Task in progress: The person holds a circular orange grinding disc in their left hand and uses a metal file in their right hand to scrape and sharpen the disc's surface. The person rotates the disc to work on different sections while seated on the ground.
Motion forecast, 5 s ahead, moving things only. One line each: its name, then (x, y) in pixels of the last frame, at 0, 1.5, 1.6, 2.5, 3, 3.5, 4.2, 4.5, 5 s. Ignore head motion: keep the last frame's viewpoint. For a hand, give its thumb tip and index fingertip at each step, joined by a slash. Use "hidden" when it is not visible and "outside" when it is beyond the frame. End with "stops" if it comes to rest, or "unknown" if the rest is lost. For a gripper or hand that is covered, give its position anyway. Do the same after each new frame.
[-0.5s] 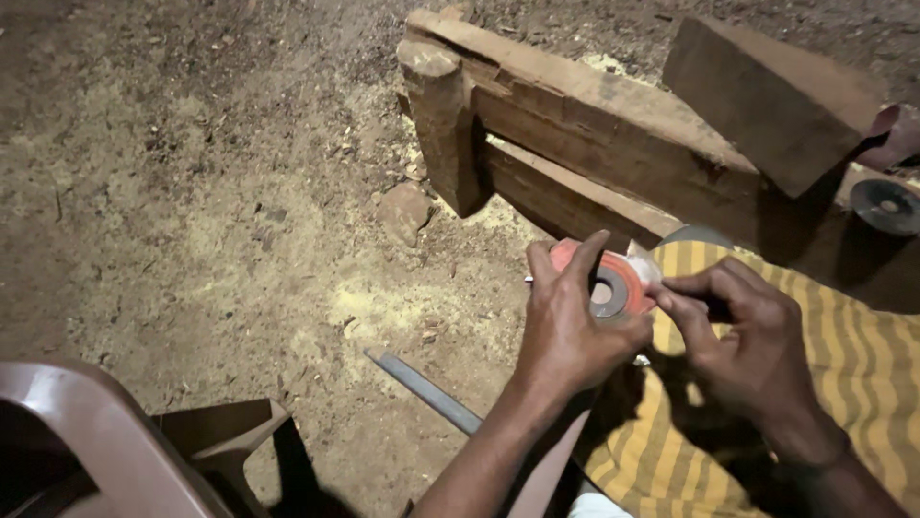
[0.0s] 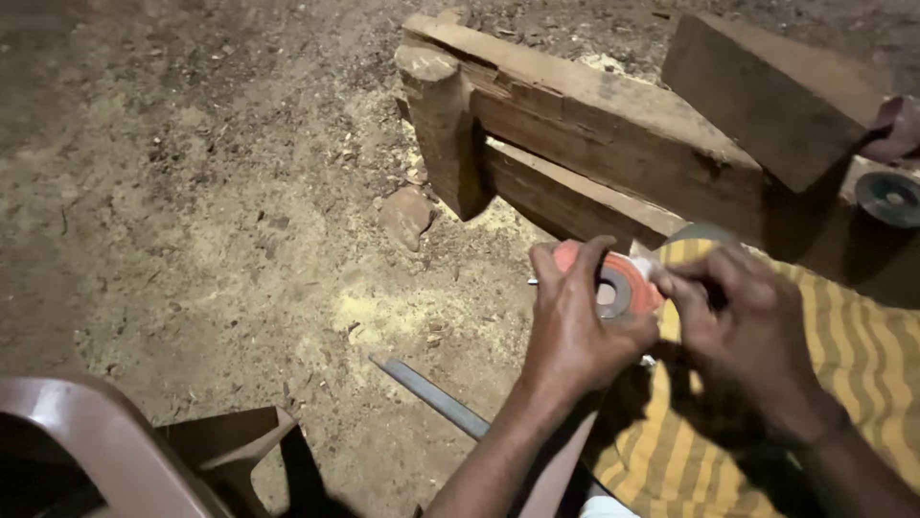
small metal file: (654, 273) (667, 291) (653, 275) (658, 283) (659, 275) (667, 303) (653, 274) (658, 272) (658, 265)
left hand: (645, 320)/(598, 241) (656, 311)/(614, 229) (653, 321)/(609, 243) (647, 318)/(599, 235) (645, 318)/(600, 236) (661, 316)/(616, 237) stops

